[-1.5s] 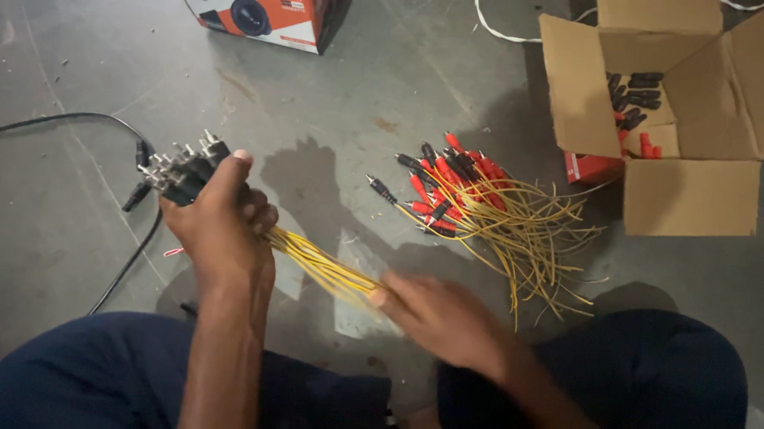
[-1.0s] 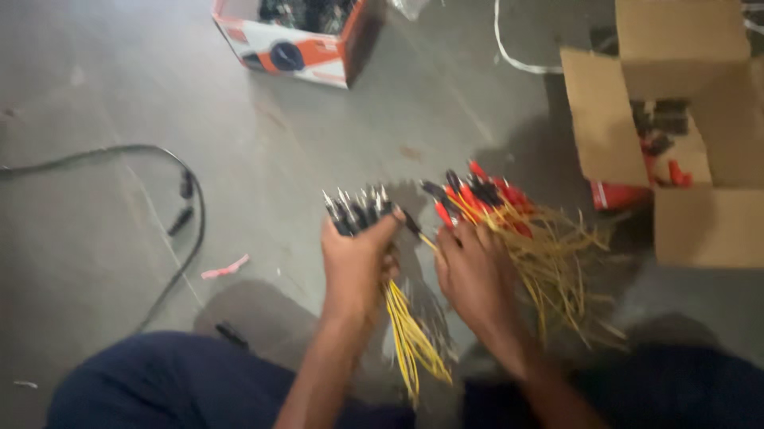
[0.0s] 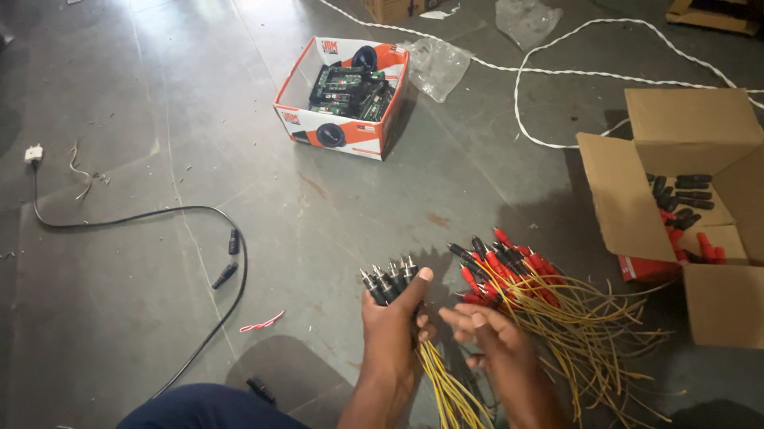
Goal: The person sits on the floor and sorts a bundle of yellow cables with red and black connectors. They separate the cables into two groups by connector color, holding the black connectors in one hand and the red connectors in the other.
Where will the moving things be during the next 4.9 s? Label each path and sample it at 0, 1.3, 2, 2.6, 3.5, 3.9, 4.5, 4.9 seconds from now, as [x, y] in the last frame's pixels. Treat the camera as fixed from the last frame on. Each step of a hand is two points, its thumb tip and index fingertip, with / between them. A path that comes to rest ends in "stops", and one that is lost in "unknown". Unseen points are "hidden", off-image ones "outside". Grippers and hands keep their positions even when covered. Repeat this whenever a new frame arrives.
bundle of yellow cables with black plugs: [413, 334] [414, 335] [430, 340] [402, 314] [349, 302] [401, 325] [413, 330] [425, 337]
cable with black plug: hidden hidden hidden hidden [484, 279] [487, 278] [467, 310] [456, 316]
left hand: [425, 273]/[405, 281] [425, 271]/[413, 278] [464, 291]/[422, 277] [415, 270]/[390, 267] [355, 252]/[337, 259] [414, 272]/[389, 276] [424, 277]/[409, 281] [435, 272]/[432, 285]
right hand: [474, 311]/[456, 305] [468, 327]/[444, 303] [470, 351]/[450, 313] [423, 372]/[437, 309] [475, 334]/[485, 339] [482, 294]/[497, 280] [480, 294]/[488, 292] [456, 316]/[455, 289]

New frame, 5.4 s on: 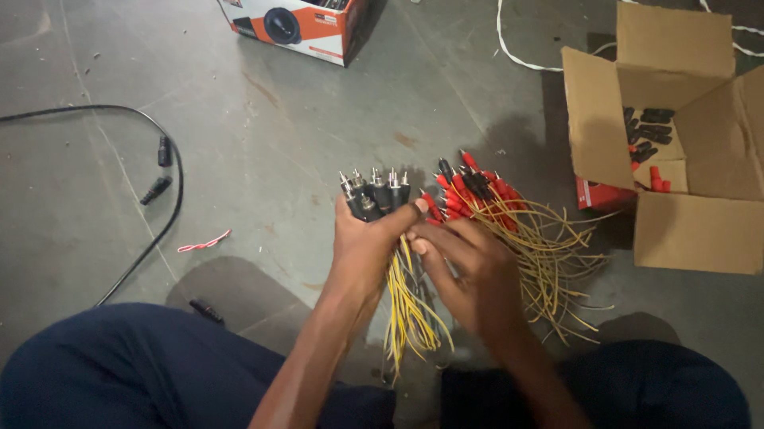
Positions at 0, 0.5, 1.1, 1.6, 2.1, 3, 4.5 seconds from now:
bundle of yellow cables with black plugs: [393, 254] [377, 251] [386, 253] [383, 253] [367, 239] [433, 312] [423, 270]
gray cable with black plug: hidden [433, 236] [434, 223] [400, 230] hidden hidden hidden
left hand: [426, 197]/[406, 195] [398, 202]/[366, 194] [423, 193]/[396, 189] [405, 202]/[382, 193] [384, 184]/[365, 186] [483, 308]/[486, 276] [464, 247]/[456, 228]
right hand: [422, 244]/[418, 226] [428, 236]/[426, 224] [437, 220]/[437, 204] [396, 260]/[399, 205] [395, 269]/[391, 237] [460, 243]/[427, 245] [527, 189]/[479, 160]

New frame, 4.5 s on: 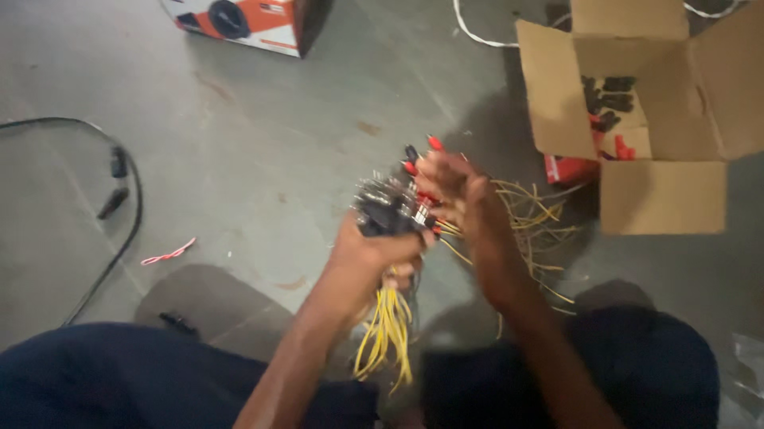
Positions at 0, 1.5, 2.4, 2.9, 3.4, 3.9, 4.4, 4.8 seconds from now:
bundle of yellow cables with black plugs: [388, 268] [351, 251] [356, 248] [344, 252] [368, 242] [372, 250] [315, 236] [323, 239]
pale cable with black plug: hidden [408, 256] [363, 227] hidden hidden hidden hidden hidden
left hand: [427, 242]/[418, 223] [364, 196]/[354, 194] [357, 195]/[352, 193] [337, 191]/[328, 192] [348, 177]/[365, 197] [377, 201]/[393, 212] [315, 178]/[334, 198] [326, 181]/[340, 203]
right hand: [482, 178]/[436, 152] [407, 241]/[407, 238] [365, 258]/[388, 209] [354, 280]/[368, 292] [372, 258]/[370, 281] [361, 265]/[367, 248] [442, 230]/[422, 217] [430, 228]/[417, 206]

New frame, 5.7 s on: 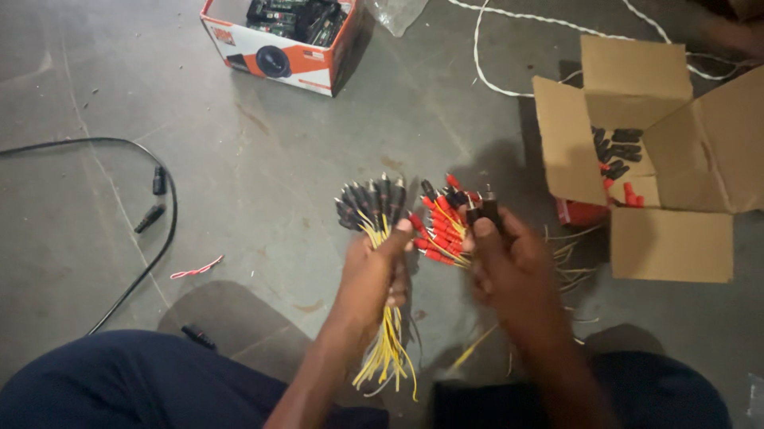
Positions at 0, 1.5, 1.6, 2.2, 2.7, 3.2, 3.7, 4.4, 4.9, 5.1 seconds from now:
bundle of yellow cables with black plugs: [386, 266] [407, 272] [402, 267] [345, 258] [374, 271] [375, 271] [384, 273] [386, 269] [403, 273] [404, 274]
pair of cables with black plugs: [487, 244] [433, 237] [421, 235] hidden hidden hidden hidden hidden hidden hidden
small bunch of cables with black plugs: [478, 219] [478, 219] [478, 219] [478, 219] [478, 219] [495, 218] [526, 207] [723, 178] [443, 234] [427, 236]
left hand: [405, 223]/[405, 250] [427, 226]/[440, 262] [416, 222]/[430, 262] [331, 196]/[346, 234] [370, 211]/[377, 256] [373, 213]/[380, 259] [387, 217]/[392, 258] [391, 217]/[406, 262] [422, 230]/[434, 261] [430, 233]/[433, 248]
right hand: [475, 223]/[458, 215] [445, 243]/[436, 228] [437, 255]/[441, 228] [369, 313]/[369, 289] [471, 223]/[483, 206] [487, 224]/[496, 213] [526, 204]/[533, 199] [730, 216]/[687, 220] [440, 235]/[432, 239] [430, 249]/[429, 236]

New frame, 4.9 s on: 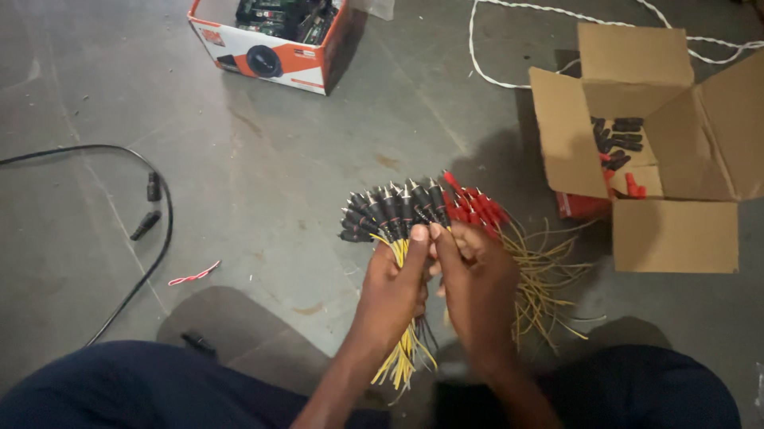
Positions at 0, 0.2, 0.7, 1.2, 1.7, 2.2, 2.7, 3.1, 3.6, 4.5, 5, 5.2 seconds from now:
bundle of yellow cables with black plugs: [400, 274] [402, 275] [380, 272] [355, 267] [294, 254] [343, 261] [364, 274] [382, 278] [381, 275] [360, 268] [353, 267] [344, 266]
small bunch of cables with black plugs: [439, 234] [423, 237] hidden hidden hidden hidden hidden hidden hidden hidden hidden hidden
yellow cable with black plug: [445, 224] [445, 224] [445, 224] [445, 224] [445, 224] [445, 224] [469, 216] [393, 240] hidden hidden hidden hidden
left hand: [419, 230]/[432, 261] [427, 233]/[430, 248] [376, 217]/[401, 255] [340, 206]/[358, 233] [261, 191]/[287, 217] [330, 196]/[347, 225] [350, 208]/[369, 240] [359, 212]/[396, 254] [395, 221]/[389, 256] [348, 204]/[364, 238] [337, 204]/[352, 239] [325, 204]/[341, 229]
right hand: [438, 234]/[429, 239] [427, 249]/[426, 235] [406, 291]/[407, 244] [372, 317]/[370, 313] [391, 318]/[403, 315] [459, 240]/[468, 238] [475, 226]/[479, 219] [411, 265]/[405, 243] [407, 293]/[389, 249] [386, 301]/[387, 269] [392, 292]/[374, 337] [378, 302]/[369, 339]

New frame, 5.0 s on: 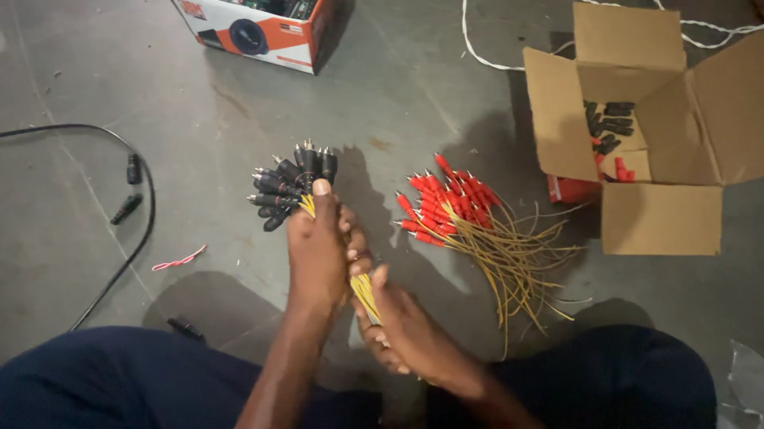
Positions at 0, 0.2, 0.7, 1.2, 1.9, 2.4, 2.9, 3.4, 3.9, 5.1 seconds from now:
bundle of yellow cables with black plugs: [338, 247] [329, 246] [341, 248] [349, 254] [353, 255] [368, 254] [379, 251] [364, 253] [374, 259] [316, 249]
three yellow cables with red plugs: hidden hidden [474, 208] [473, 203] [475, 204] [480, 185] [405, 213] [376, 204] [381, 212] [300, 190]
left hand: [319, 181]/[337, 217] [308, 181]/[325, 207] [327, 180]/[346, 209] [340, 188]/[353, 217] [350, 191]/[361, 221] [369, 193]/[387, 224] [404, 206]/[413, 223] [377, 196]/[385, 245] [380, 203]/[395, 230] [293, 180]/[312, 201]
right hand: [378, 272]/[360, 317] [364, 281]/[355, 320] [458, 229]/[462, 213] [461, 203]/[467, 197] [466, 207]/[472, 205] [480, 191]/[464, 200] [412, 228]/[409, 214] [399, 249]/[386, 216] [404, 253]/[389, 224] [428, 265]/[405, 258]

